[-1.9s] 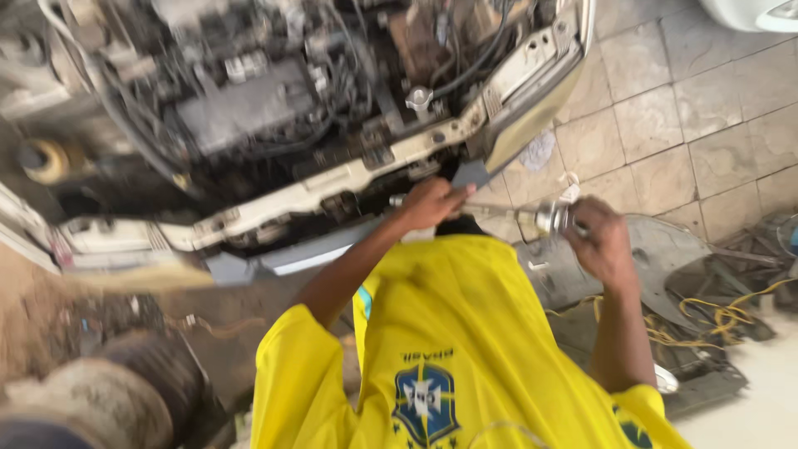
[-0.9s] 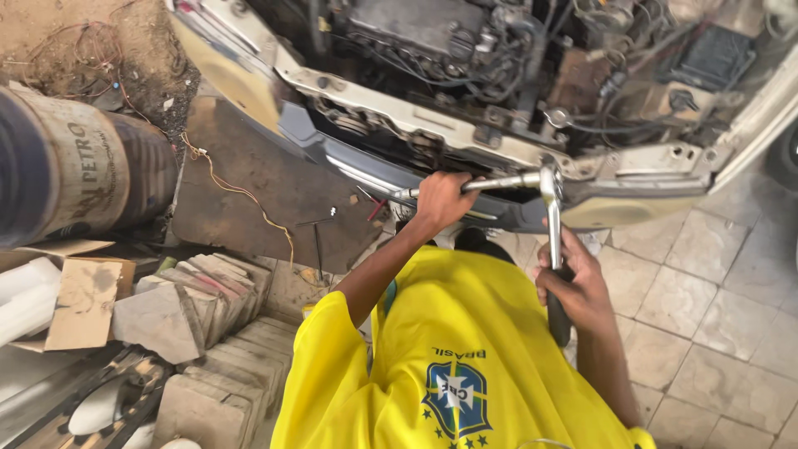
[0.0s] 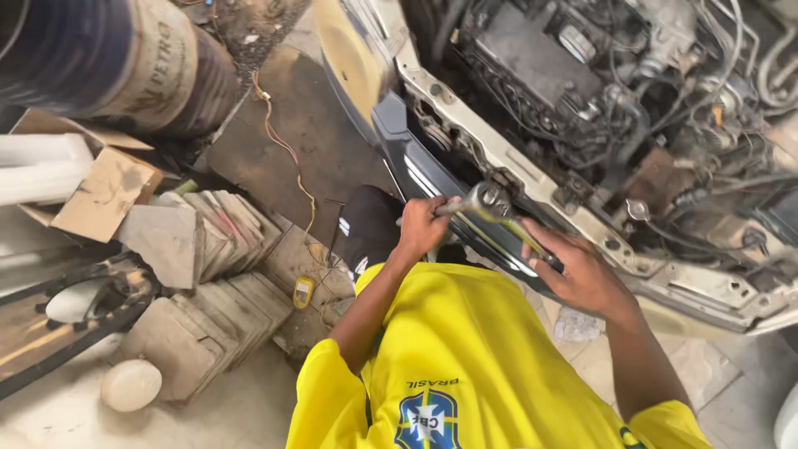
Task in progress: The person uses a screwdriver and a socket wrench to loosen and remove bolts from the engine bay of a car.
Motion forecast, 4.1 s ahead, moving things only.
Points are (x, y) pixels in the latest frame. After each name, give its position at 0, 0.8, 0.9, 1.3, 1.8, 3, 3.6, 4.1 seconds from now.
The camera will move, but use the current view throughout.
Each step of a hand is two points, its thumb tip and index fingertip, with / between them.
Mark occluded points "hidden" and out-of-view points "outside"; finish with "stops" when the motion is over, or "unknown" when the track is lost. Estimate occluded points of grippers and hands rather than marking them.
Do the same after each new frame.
chrome ratchet socket wrench with extension bar and black grip: (509, 220) (446, 87) (445, 84) (455, 79) (483, 116) (459, 67) (501, 64) (495, 69)
left hand: (447, 207)/(448, 194) (411, 65)/(413, 62) (422, 52)/(421, 46) (439, 36)/(447, 14) (467, 82)/(482, 74) (472, 76)/(475, 74) (474, 71)/(483, 69) (474, 72)/(485, 66)
right hand: (533, 253)/(527, 210) (429, 128)/(448, 82) (418, 121)/(446, 78) (412, 104)/(452, 72) (432, 103)/(472, 75) (421, 64)/(468, 33) (493, 56)/(514, 1) (464, 42)/(505, 17)

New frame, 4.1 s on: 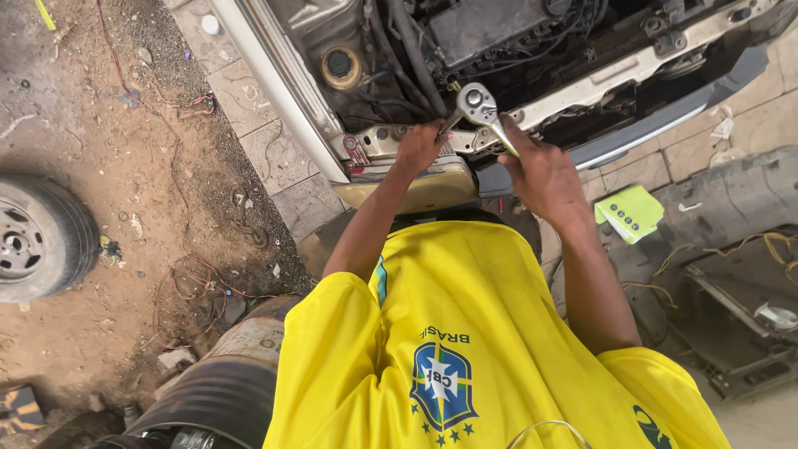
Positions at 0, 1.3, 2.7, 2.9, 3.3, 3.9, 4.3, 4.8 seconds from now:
chrome ratchet socket wrench with extension bar and black grip: (493, 123) (495, 134) (482, 97) (483, 112) (476, 136) (495, 161) (519, 148) (523, 156)
left hand: (451, 136)/(444, 122) (465, 128)/(467, 122) (467, 108)/(450, 127) (467, 114)/(459, 124) (458, 129)/(460, 123) (465, 112)/(453, 133) (465, 112)/(456, 135) (455, 114)/(451, 139)
right hand: (503, 157)/(505, 110) (506, 162)/(514, 129) (498, 174)/(509, 116) (489, 202)/(508, 132) (498, 209)/(507, 147) (527, 206)/(517, 154) (557, 186)/(535, 134) (587, 143)/(538, 127)

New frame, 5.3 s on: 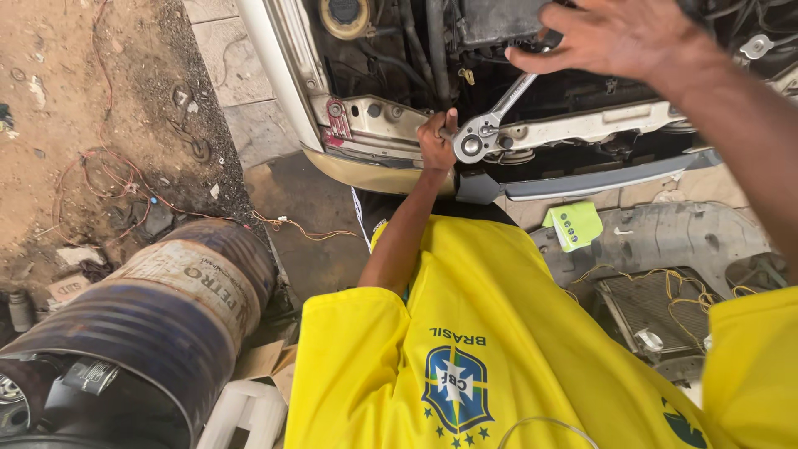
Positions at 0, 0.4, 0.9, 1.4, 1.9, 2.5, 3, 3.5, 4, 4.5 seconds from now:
chrome ratchet socket wrench with extension bar and black grip: (496, 116) (503, 127) (472, 162) (512, 113) (459, 154) (524, 106) (486, 141) (489, 115) (503, 103) (455, 137)
left hand: (454, 111)/(446, 132) (459, 115)/(458, 118) (465, 115)/(448, 129) (457, 124)/(455, 125) (451, 106)/(453, 110) (466, 118)/(452, 120) (465, 112)/(452, 113) (459, 107)/(459, 98) (462, 99)/(445, 109) (454, 102)/(450, 98)
right hand: (571, 61)/(546, 30) (514, 215)/(539, 172) (527, 231)/(526, 188) (606, 134)/(581, 100) (459, 245)/(489, 213) (595, 130)/(595, 112) (473, 230)/(506, 201) (561, 190)/(560, 155) (568, 170)/(562, 142) (494, 223)/(508, 186)

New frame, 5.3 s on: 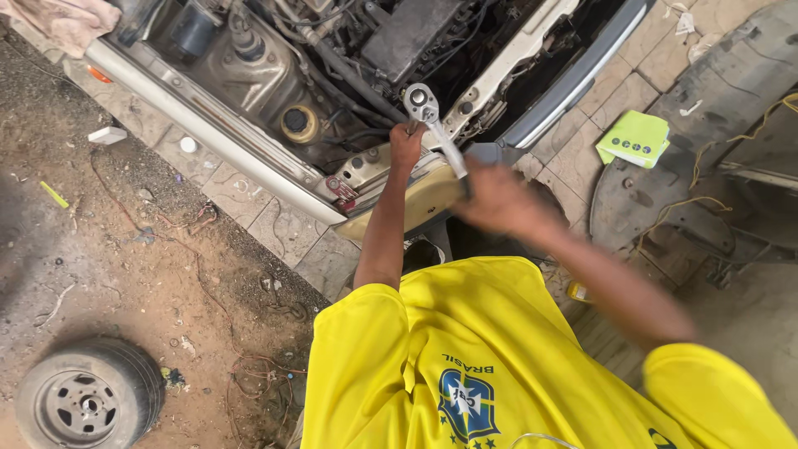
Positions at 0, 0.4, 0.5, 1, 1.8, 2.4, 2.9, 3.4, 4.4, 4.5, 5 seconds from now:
chrome ratchet socket wrench with extension bar and black grip: (435, 126) (427, 119) (428, 103) (453, 107) (433, 96) (426, 124) (433, 118) (428, 115) (415, 92) (417, 105) (409, 138)
left hand: (422, 123)/(415, 133) (415, 121)/(409, 132) (415, 121)/(410, 132) (426, 124)/(415, 133) (420, 127)/(416, 129) (419, 122)/(415, 128) (422, 126)/(416, 132) (419, 136)/(409, 149) (416, 128)/(410, 142) (417, 128)/(411, 143) (417, 130)/(413, 130)
right hand: (452, 201)/(467, 161) (487, 165)/(467, 124) (505, 136)/(475, 100) (489, 160)/(488, 139) (503, 86)/(462, 65) (445, 190)/(456, 147) (503, 152)/(480, 122) (510, 124)/(489, 105) (493, 93)/(476, 69) (486, 138)/(473, 104) (485, 180)/(459, 142)

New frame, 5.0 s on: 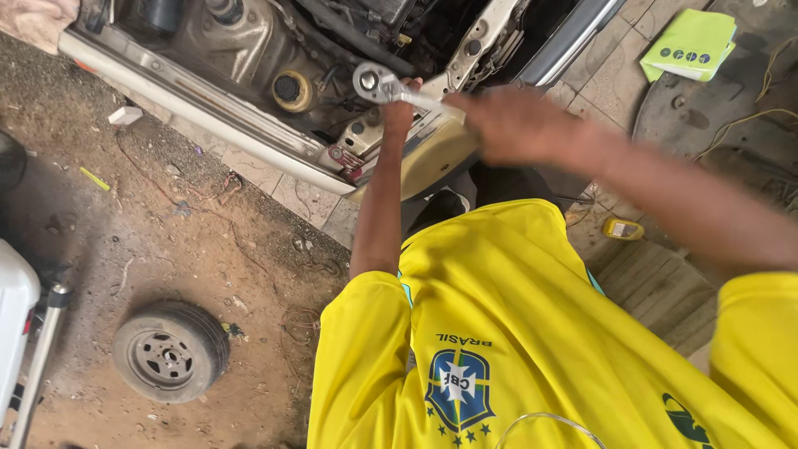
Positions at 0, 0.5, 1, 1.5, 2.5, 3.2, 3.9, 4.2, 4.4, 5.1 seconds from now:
chrome ratchet socket wrench with extension bar and black grip: (409, 96) (410, 48) (406, 107) (441, 28) (413, 31) (417, 107) (444, 36) (436, 51) (407, 57) (365, 99)
left hand: (422, 83)/(418, 83) (416, 87)/(410, 107) (418, 86)/(414, 93) (427, 86)/(419, 102) (414, 76)/(410, 84) (414, 76)/(411, 82) (435, 57)/(429, 72) (410, 87)/(402, 101) (386, 98)/(381, 109) (370, 109)/(373, 113)
right hand: (489, 141)/(458, 100) (496, 33)/(481, 7) (477, 173)/(457, 121) outside outside (513, 107)/(501, 92) (539, 82)/(554, 49) (504, 141)/(516, 103) (473, 149)/(480, 111) (436, 170)/(431, 132)

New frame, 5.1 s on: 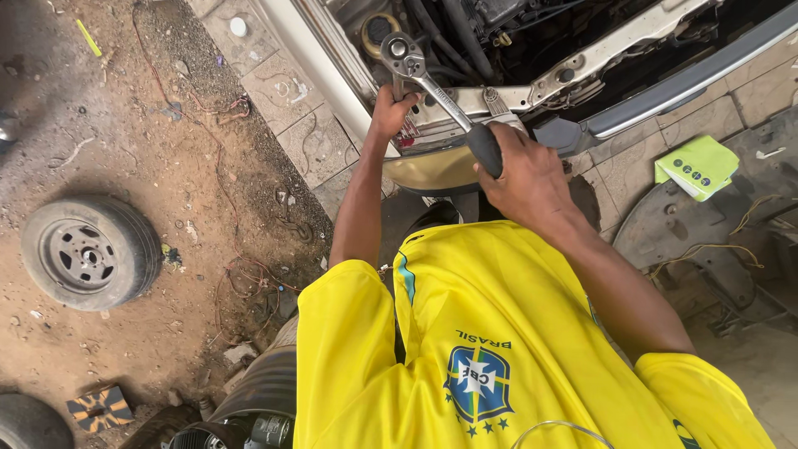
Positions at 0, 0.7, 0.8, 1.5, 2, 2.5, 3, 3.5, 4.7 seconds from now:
chrome ratchet socket wrench with extension bar and black grip: (425, 81) (436, 88) (435, 82) (417, 86) (402, 102) (399, 62) (381, 136) (370, 63) (412, 34)
left hand: (416, 96)/(416, 101) (413, 94)/(412, 103) (411, 93)/(411, 102) (406, 90)/(406, 88) (402, 90)/(401, 95) (399, 89)/(396, 101) (398, 90)/(397, 102) (397, 86)/(400, 92) (402, 86)/(400, 103)
right hand: (479, 166)/(490, 129) (523, 151)/(516, 123) (527, 129)/(519, 100) (506, 99)/(500, 54) (493, 138)/(476, 102) (484, 39)/(473, 3) (471, 160)/(450, 127) outside outside

